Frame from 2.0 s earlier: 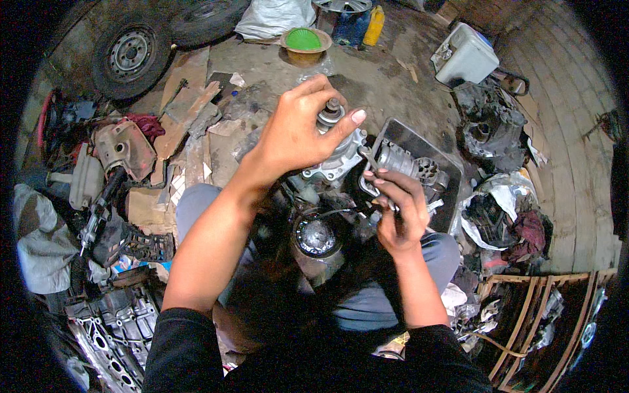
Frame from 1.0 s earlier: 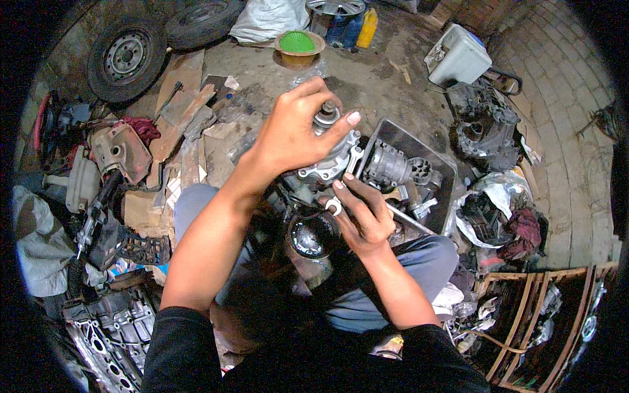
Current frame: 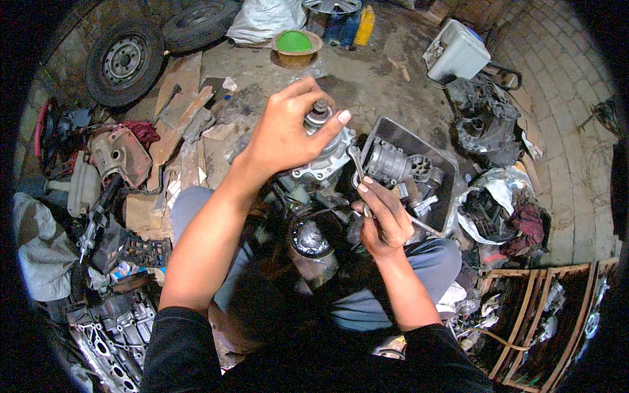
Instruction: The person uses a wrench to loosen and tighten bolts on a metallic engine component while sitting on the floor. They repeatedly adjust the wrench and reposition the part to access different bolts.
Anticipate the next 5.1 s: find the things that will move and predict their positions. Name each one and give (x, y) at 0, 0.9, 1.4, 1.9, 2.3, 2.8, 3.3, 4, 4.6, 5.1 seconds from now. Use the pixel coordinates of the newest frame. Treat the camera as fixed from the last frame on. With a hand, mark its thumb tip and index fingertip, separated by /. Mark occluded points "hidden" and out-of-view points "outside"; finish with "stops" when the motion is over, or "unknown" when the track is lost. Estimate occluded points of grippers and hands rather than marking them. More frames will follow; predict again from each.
silver combination wrench: (361, 178) (384, 158) (377, 138) (364, 128) (372, 115) (390, 142) (365, 163) (374, 160) (390, 135) (365, 170)
aluminium gear housing with shaft: (321, 157) (322, 157) (320, 154) (319, 154) (319, 156) (311, 146) (310, 147) (314, 149) (317, 152) (317, 154)
left hand: (346, 117)/(329, 107) (347, 117)/(329, 106) (341, 114)/(327, 104) (341, 117)/(327, 106) (339, 118)/(328, 108) (326, 97)/(312, 97) (326, 96)/(310, 95) (328, 102)/(319, 97) (336, 109)/(322, 102) (339, 110)/(323, 104)
right hand: (362, 201)/(363, 185) (398, 165)/(391, 157) (383, 127)/(374, 128) (367, 107)/(365, 97) (381, 96)/(391, 82) (414, 145)/(408, 140) (372, 179)/(371, 170) (386, 166)/(390, 158) (407, 130)/(416, 122) (361, 180)/(371, 179)

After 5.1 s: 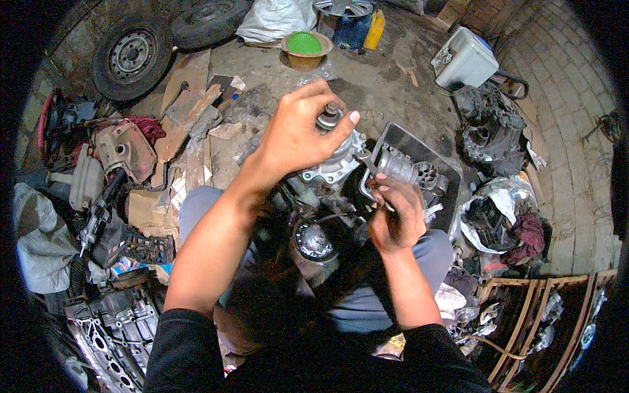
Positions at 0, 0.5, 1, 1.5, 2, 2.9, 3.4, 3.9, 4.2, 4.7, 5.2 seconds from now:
silver combination wrench: (377, 179) (367, 181) (396, 169) (387, 139) (402, 157) (357, 179) (391, 162) (369, 130) (400, 126) (368, 169) (344, 160)
aluminium gear housing with shaft: (330, 160) (332, 160) (334, 161) (331, 159) (325, 154) (327, 156) (328, 156) (329, 159) (322, 153) (315, 145) (315, 143)
left hand: (355, 118)/(339, 110) (356, 117)/(340, 109) (358, 119)/(342, 109) (352, 113)/(339, 107) (338, 106)/(324, 102) (345, 109)/(333, 104) (345, 110)/(334, 104) (350, 114)/(337, 108) (339, 106)/(327, 102) (325, 90)/(311, 92) (326, 92)/(316, 95)
right hand: (373, 188)/(384, 188) (354, 208)/(352, 195) (408, 172)/(419, 164) (401, 124)/(401, 115) (401, 143)/(409, 137) (346, 199)/(349, 185) (406, 161)/(403, 158) (380, 115)/(381, 107) (415, 120)/(413, 113) (359, 170)/(366, 161) (335, 180)/(328, 158)

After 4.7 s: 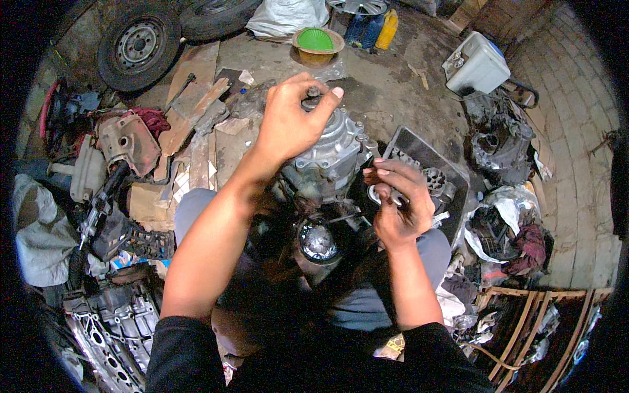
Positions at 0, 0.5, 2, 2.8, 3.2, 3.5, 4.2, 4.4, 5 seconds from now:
silver combination wrench: (382, 180) (357, 168) (403, 162) (387, 161) (403, 129) (394, 164) (364, 167) (394, 141) (384, 161)
left hand: (341, 93)/(326, 94) (342, 95)/(331, 97) (334, 121)/(326, 95) stops
right hand: (372, 180)/(382, 172) (346, 188)/(342, 166) (396, 157)/(410, 156) (394, 165)/(399, 157) (422, 124)/(425, 116) (402, 162)/(417, 151) (361, 171)/(360, 168) (411, 131)/(410, 127) (393, 159)/(394, 151)

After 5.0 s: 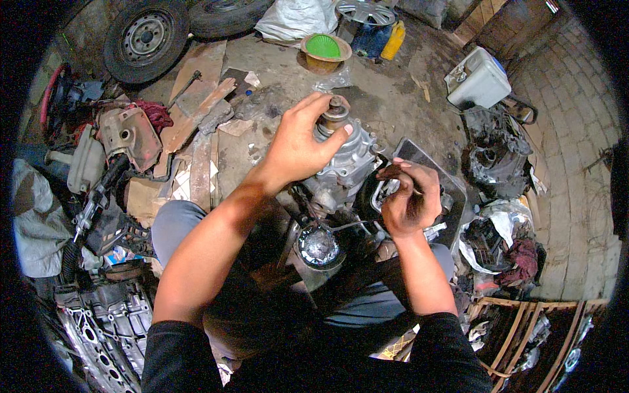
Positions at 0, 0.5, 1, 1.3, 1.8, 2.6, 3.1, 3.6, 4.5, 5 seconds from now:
silver combination wrench: (395, 173) (399, 174) (418, 133) (414, 178) (377, 178) (424, 160) (373, 175) (398, 148) (371, 176) (367, 176)
right hand: (404, 172)/(405, 164) (403, 167)/(407, 158) (433, 136)/(440, 125) (410, 174)/(425, 165) (368, 196)/(369, 178) (432, 157)/(432, 154) (363, 189)/(365, 172) (416, 143)/(399, 141) (353, 185)/(366, 176) (349, 189)/(357, 175)

